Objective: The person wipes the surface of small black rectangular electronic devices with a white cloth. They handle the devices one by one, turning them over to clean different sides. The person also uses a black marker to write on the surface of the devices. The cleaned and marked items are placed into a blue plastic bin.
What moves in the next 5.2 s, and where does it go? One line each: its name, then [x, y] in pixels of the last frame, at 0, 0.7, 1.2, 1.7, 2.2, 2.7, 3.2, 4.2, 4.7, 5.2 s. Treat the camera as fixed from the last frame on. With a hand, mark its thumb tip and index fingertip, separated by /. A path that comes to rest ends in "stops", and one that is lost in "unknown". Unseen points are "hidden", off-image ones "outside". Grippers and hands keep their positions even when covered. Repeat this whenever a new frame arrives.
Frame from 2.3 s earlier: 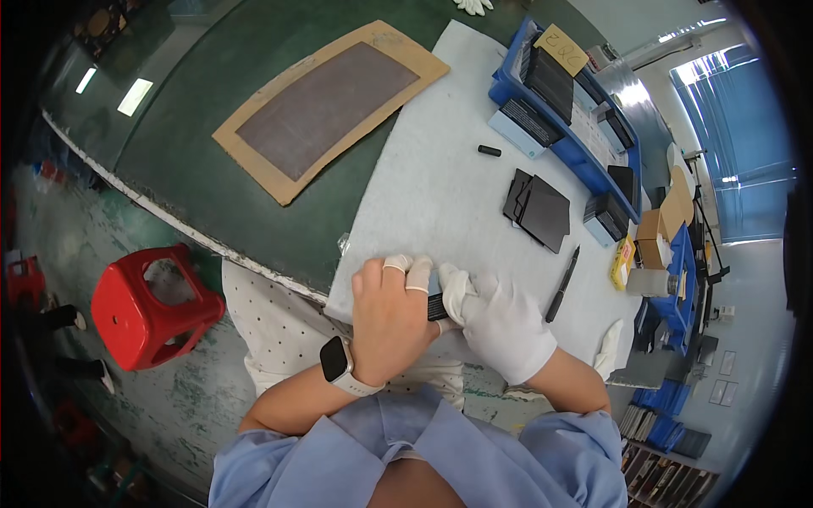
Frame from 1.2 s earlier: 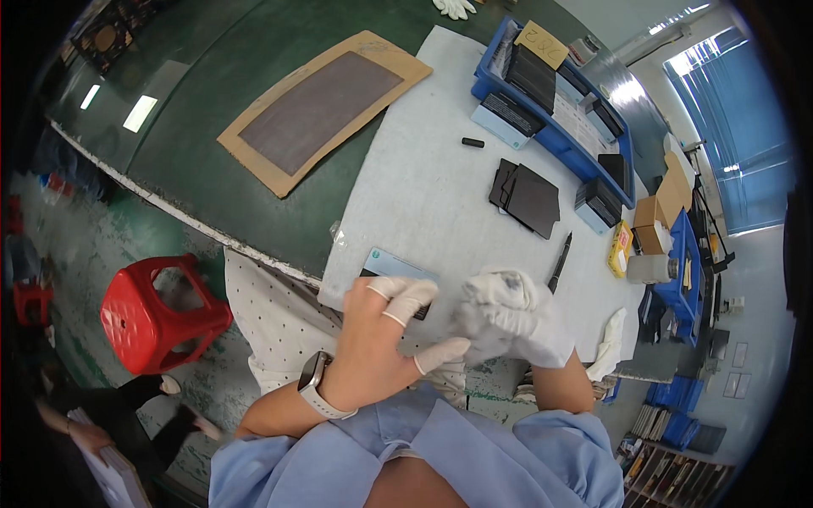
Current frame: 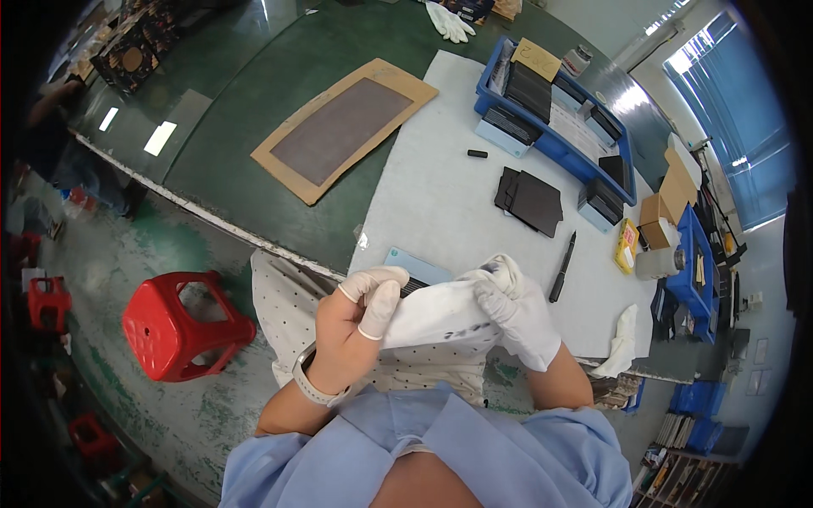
white cloth: [445, 311] [450, 320] [460, 329] [468, 326] [469, 323] [468, 321] [645, 319] [685, 291] [641, 277] [628, 260]
stack of blue and black cards: [414, 271] [414, 271] [414, 271] [414, 271] [414, 271] [414, 271] [414, 271] [434, 281] [432, 280] [416, 287]
left hand: [394, 289]/[403, 273] [409, 316]/[415, 299] [433, 310]/[440, 307] [439, 312]/[443, 308] [445, 318]/[450, 315] [469, 349]/[465, 358] [425, 313]/[386, 258] [408, 338]/[395, 244] [401, 333]/[398, 242] [397, 328]/[414, 247]
right hand: [468, 289]/[465, 272] [474, 293]/[465, 283] [498, 318]/[460, 323] [459, 366]/[466, 341] [476, 361]/[456, 326] [451, 337]/[435, 305] [642, 293]/[657, 274] [682, 272]/[679, 263] [638, 273]/[637, 270] [617, 262]/[611, 249]

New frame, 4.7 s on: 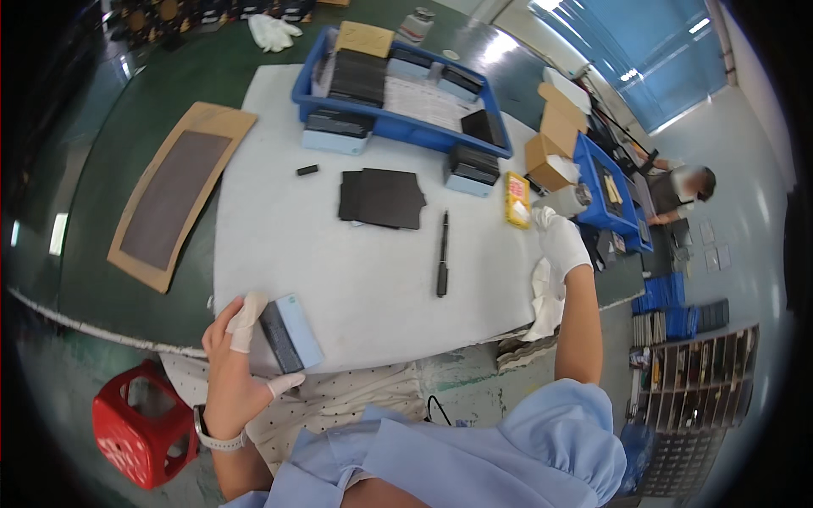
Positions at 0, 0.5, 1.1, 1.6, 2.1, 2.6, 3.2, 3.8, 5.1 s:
white cloth: [546, 225] [522, 218] [348, 336] [350, 325] [358, 365] [370, 363] [407, 340] [553, 230] [383, 320]
stack of blue and black cards: [290, 334] [248, 360] [238, 366] [237, 365] [240, 367] [236, 368] [281, 357] [307, 346] [276, 335]
left hand: [299, 382]/[254, 299] [293, 379]/[270, 299] [286, 376]/[280, 296] [287, 376]/[281, 298] [285, 376]/[280, 298] [284, 378]/[276, 294] [336, 369]/[308, 297] [322, 355]/[288, 280] [334, 341]/[308, 281]
right hand: [542, 222]/[540, 218] [509, 224]/[499, 212] [348, 340]/[330, 331] [352, 334]/[333, 324] [365, 371]/[331, 369] [370, 382]/[347, 374] [392, 330]/[372, 303] [552, 230]/[548, 220] [373, 321]/[374, 318]

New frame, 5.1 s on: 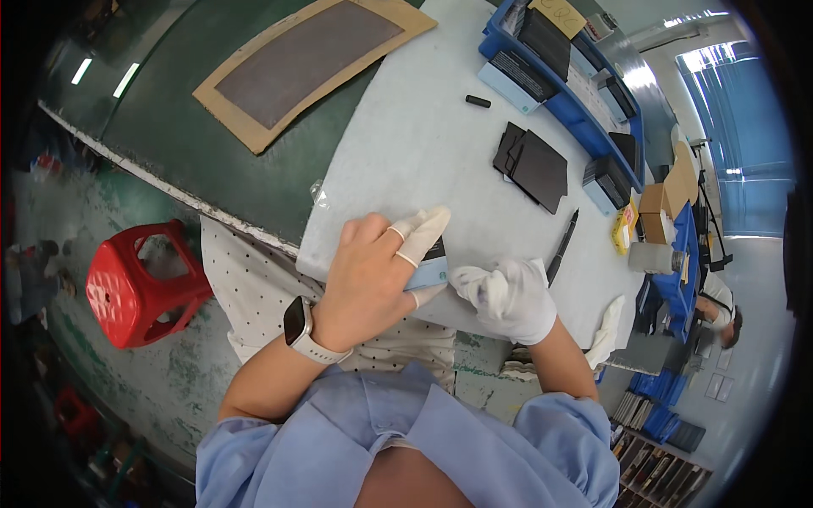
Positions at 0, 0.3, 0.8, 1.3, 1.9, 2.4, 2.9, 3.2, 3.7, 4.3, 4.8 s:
right hand: [471, 283]/[479, 281] [469, 283]/[475, 281] [471, 288]/[471, 285] [477, 281]/[475, 278] [466, 290]/[463, 283] [473, 293]/[473, 286] [473, 287]/[473, 279] [473, 289]/[470, 286] [464, 288]/[464, 281] [465, 290]/[467, 289] [463, 286]/[469, 288]

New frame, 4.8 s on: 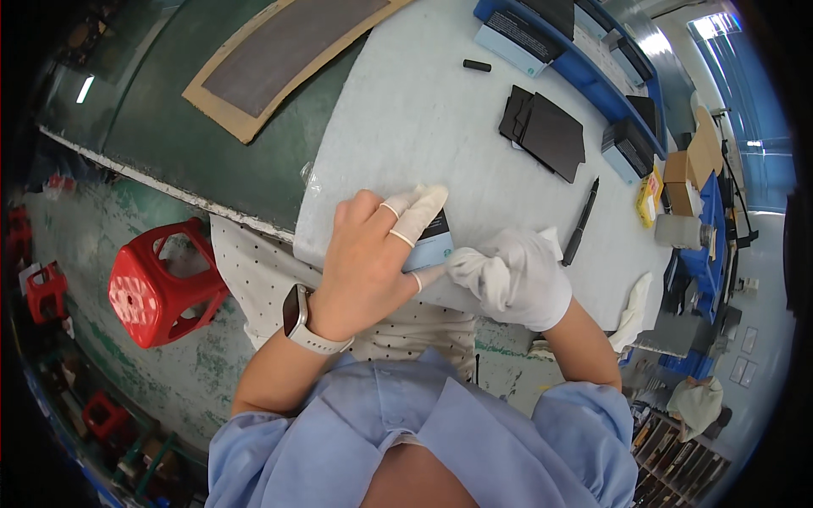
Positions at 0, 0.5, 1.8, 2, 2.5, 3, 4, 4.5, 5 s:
white cloth: [483, 274] [498, 270] [588, 215] [546, 243] [552, 235] stops
stack of blue and black cards: [432, 243] [432, 246] [398, 240] [394, 242] [389, 233] [411, 237] [514, 50] [526, 47] [526, 47]
bunch of black-backed cards: [544, 132] [544, 132] [544, 132] [544, 132] [544, 132] [544, 132] [544, 132] [544, 132] [524, 135]
left hand: [429, 267]/[441, 192] [430, 268]/[441, 193] [417, 255]/[386, 171] [417, 255]/[377, 165] [412, 249]/[370, 161] [423, 253]/[392, 160] [420, 222]/[391, 143] [452, 205]/[465, 130] [482, 166]/[500, 88]
right hand: [476, 266]/[480, 268] [488, 266]/[485, 263] [562, 253]/[578, 225] [529, 282]/[549, 246] [581, 233]/[593, 209] [442, 228]/[460, 153] [534, 78]/[559, 39] [537, 193]/[586, 107] [532, 182]/[551, 92]

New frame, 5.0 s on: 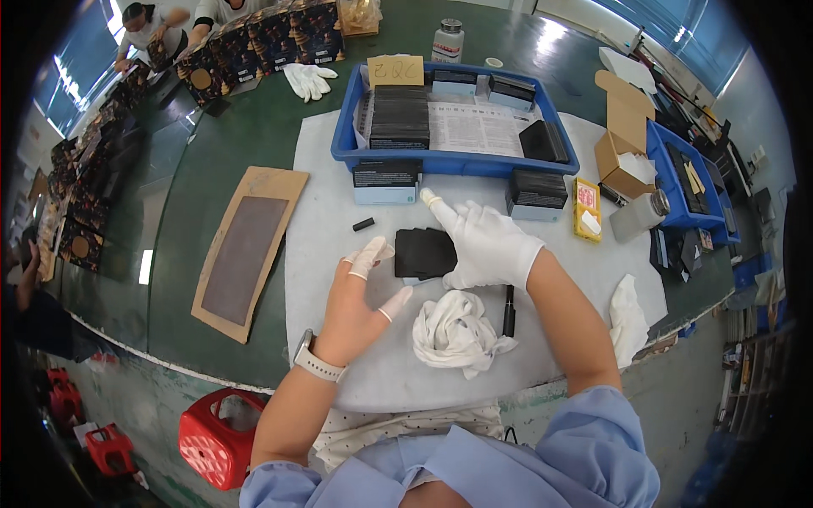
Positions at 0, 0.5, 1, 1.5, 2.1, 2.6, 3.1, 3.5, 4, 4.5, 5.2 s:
bunch of black-backed cards: [427, 253] [436, 252] [435, 255] [435, 260] [436, 261] [435, 261] [439, 258] [487, 212] [500, 199] [466, 205] [439, 227]
left hand: [406, 294]/[383, 234] [419, 309]/[387, 226] [417, 292]/[398, 219] [420, 305]/[398, 218] [418, 301]/[395, 219] [413, 301]/[398, 223] [411, 297]/[400, 224] [392, 278]/[373, 209] [393, 276]/[372, 209] [381, 243]/[364, 197] [416, 252]/[410, 218]
right hand: [457, 281]/[439, 195] [461, 278]/[448, 197] [454, 283]/[445, 205] [450, 289]/[438, 218] [446, 293]/[433, 225] [445, 297]/[429, 229] [456, 286]/[437, 219] [509, 225]/[469, 188] [531, 204]/[479, 174] [487, 203]/[456, 191] [453, 218]/[429, 211]

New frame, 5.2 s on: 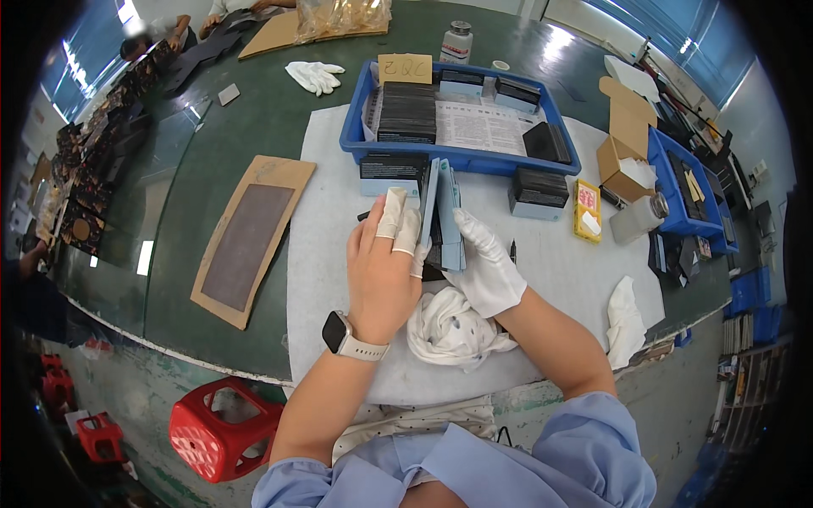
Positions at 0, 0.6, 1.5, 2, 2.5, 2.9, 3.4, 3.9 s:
bunch of black-backed cards: [442, 218] [436, 220] [423, 251] [416, 270] [441, 264] [438, 252] hidden hidden
left hand: [418, 244]/[413, 210] [407, 265]/[425, 219] [369, 235]/[368, 210] [383, 221]/[405, 221] [408, 240]/[399, 219] [466, 274]/[390, 204] [433, 282]/[351, 219] [429, 300]/[342, 234]
right hand: [456, 210]/[432, 203] [448, 215]/[429, 201] [434, 283]/[427, 209] [425, 257]/[426, 212] [439, 273]/[434, 237] [417, 243]/[419, 200] [384, 268]/[368, 231] [372, 284]/[359, 226]

